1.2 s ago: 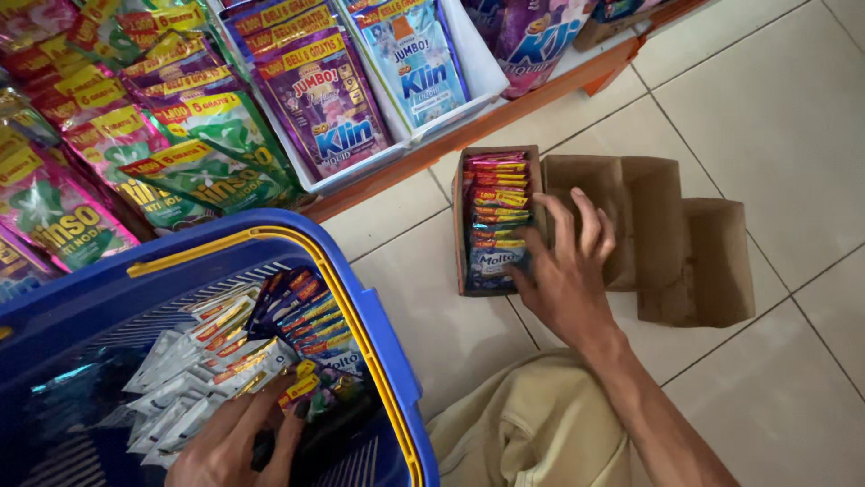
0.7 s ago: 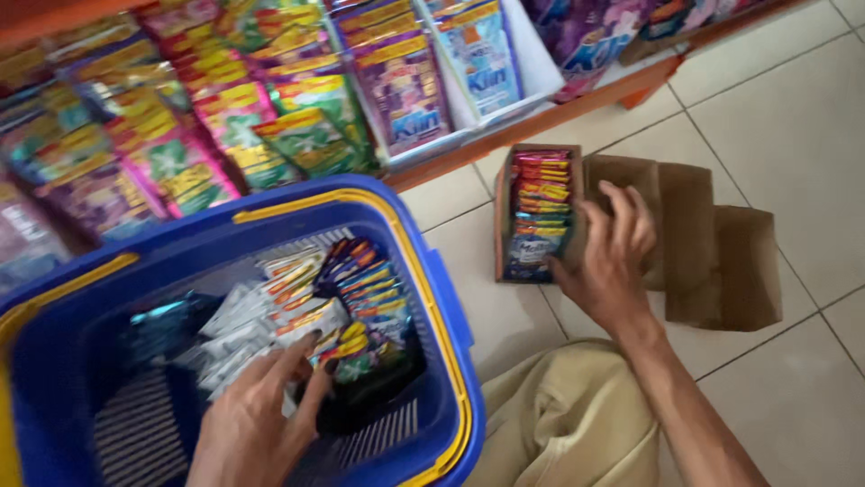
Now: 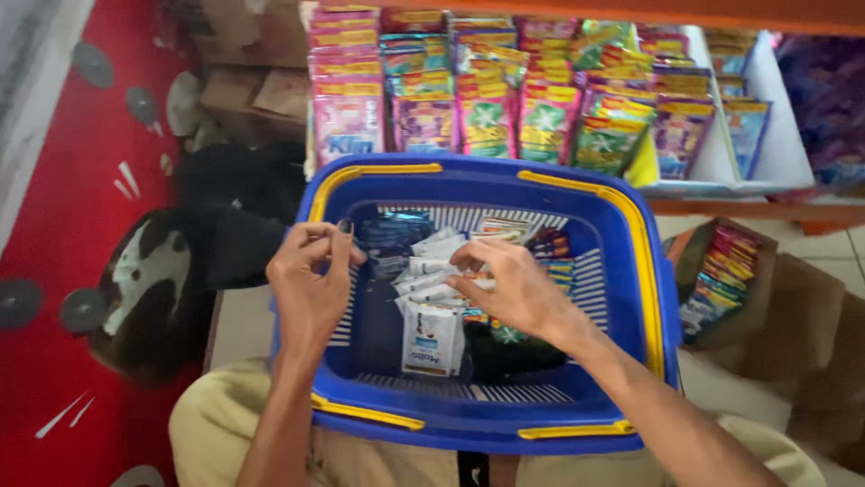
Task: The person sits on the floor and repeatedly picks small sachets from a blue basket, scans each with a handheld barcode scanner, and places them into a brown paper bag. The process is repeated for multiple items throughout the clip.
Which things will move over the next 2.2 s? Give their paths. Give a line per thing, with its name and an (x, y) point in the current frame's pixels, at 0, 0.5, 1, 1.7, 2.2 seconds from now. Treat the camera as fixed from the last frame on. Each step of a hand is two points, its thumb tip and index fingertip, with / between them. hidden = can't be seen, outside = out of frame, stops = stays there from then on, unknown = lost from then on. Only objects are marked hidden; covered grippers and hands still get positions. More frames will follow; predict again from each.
light blue foil sachet: (392, 243) (367, 243) (365, 242) (394, 277) (361, 256)
left hand: (348, 228)/(355, 267) (310, 240)/(309, 212) (333, 245)/(344, 224) (380, 264)/(382, 239) (356, 249)/(375, 248)
right hand: (454, 278)/(458, 261) (389, 251)/(390, 240) (407, 225)/(409, 228) (433, 309)/(458, 250) (445, 317)/(459, 309)

